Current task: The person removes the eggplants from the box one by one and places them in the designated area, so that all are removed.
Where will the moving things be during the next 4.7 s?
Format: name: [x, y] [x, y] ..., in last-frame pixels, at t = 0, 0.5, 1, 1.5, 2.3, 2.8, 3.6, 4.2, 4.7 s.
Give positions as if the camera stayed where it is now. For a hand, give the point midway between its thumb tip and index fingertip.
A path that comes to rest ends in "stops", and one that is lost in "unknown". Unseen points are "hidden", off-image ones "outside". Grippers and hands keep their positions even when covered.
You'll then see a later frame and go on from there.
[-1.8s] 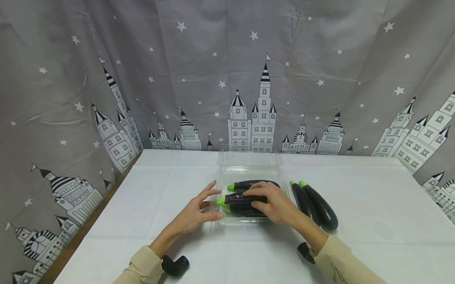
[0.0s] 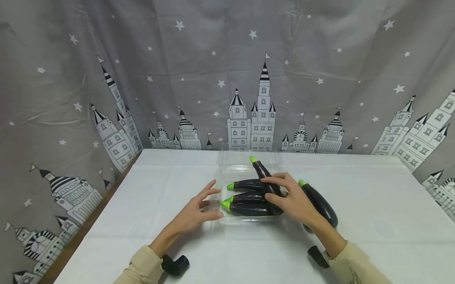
dark purple eggplant with green stem: [268, 184] [273, 185] [277, 190] [285, 192] [309, 197] [335, 194] [336, 204] [337, 207] [337, 207]
right hand: [254, 187] [262, 184] [264, 190] [272, 193] [297, 197] [321, 192] [322, 201] stops

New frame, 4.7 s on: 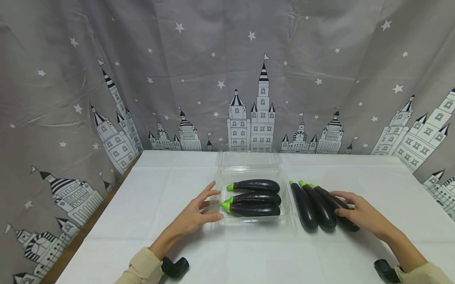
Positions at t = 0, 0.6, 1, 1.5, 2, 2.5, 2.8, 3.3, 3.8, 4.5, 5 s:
right hand: [321, 200] [323, 202] [324, 203] [324, 202] [323, 201] [323, 199] [320, 194] [293, 197] [269, 208] [248, 206] [243, 208]

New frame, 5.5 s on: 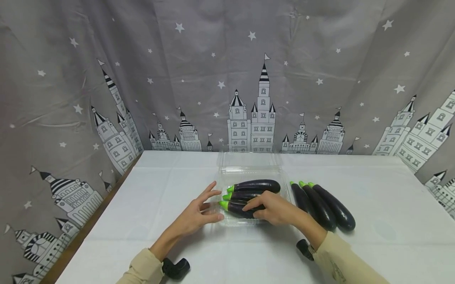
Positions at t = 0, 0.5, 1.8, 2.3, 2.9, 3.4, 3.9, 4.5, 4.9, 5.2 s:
dark purple eggplant with green stem: [249, 211] [248, 210] [247, 205] [252, 194] [256, 190] [257, 190] [257, 189] [264, 183] [281, 185] [297, 190]
right hand: [240, 212] [242, 215] [242, 211] [243, 200] [245, 198] [245, 197] [246, 196] [252, 189] [267, 190] [284, 193]

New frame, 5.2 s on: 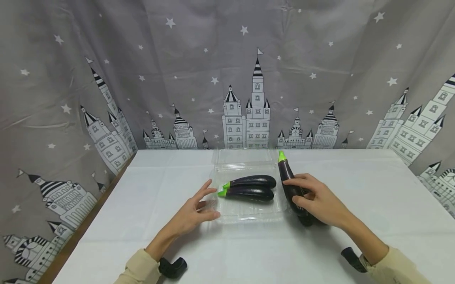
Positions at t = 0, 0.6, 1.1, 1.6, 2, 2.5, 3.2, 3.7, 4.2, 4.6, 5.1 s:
dark purple eggplant with green stem: [291, 186] [314, 190] [331, 193] [346, 194] [351, 196] [348, 199] [345, 204] stops
right hand: [279, 190] [301, 190] [318, 193] [332, 195] [336, 194] [335, 195] [331, 199] stops

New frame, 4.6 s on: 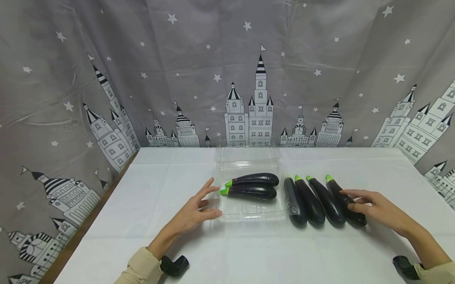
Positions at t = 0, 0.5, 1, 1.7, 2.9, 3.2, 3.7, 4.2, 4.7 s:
right hand: [334, 197] [336, 196] [335, 197] [335, 195] [299, 190] [288, 190] [268, 189] [246, 188] [244, 191]

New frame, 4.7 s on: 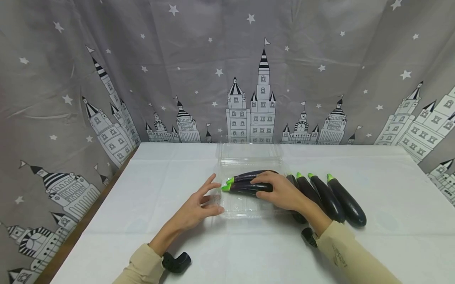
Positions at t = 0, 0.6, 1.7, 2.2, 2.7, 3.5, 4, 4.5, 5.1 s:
dark purple eggplant with green stem: [252, 188] [252, 191] [251, 190] [254, 184] [255, 182] [256, 181] [260, 176] [265, 175] [291, 179]
right hand: [245, 188] [244, 197] [243, 198] [245, 191] [246, 188] [247, 183] [249, 179] [255, 179] [280, 181]

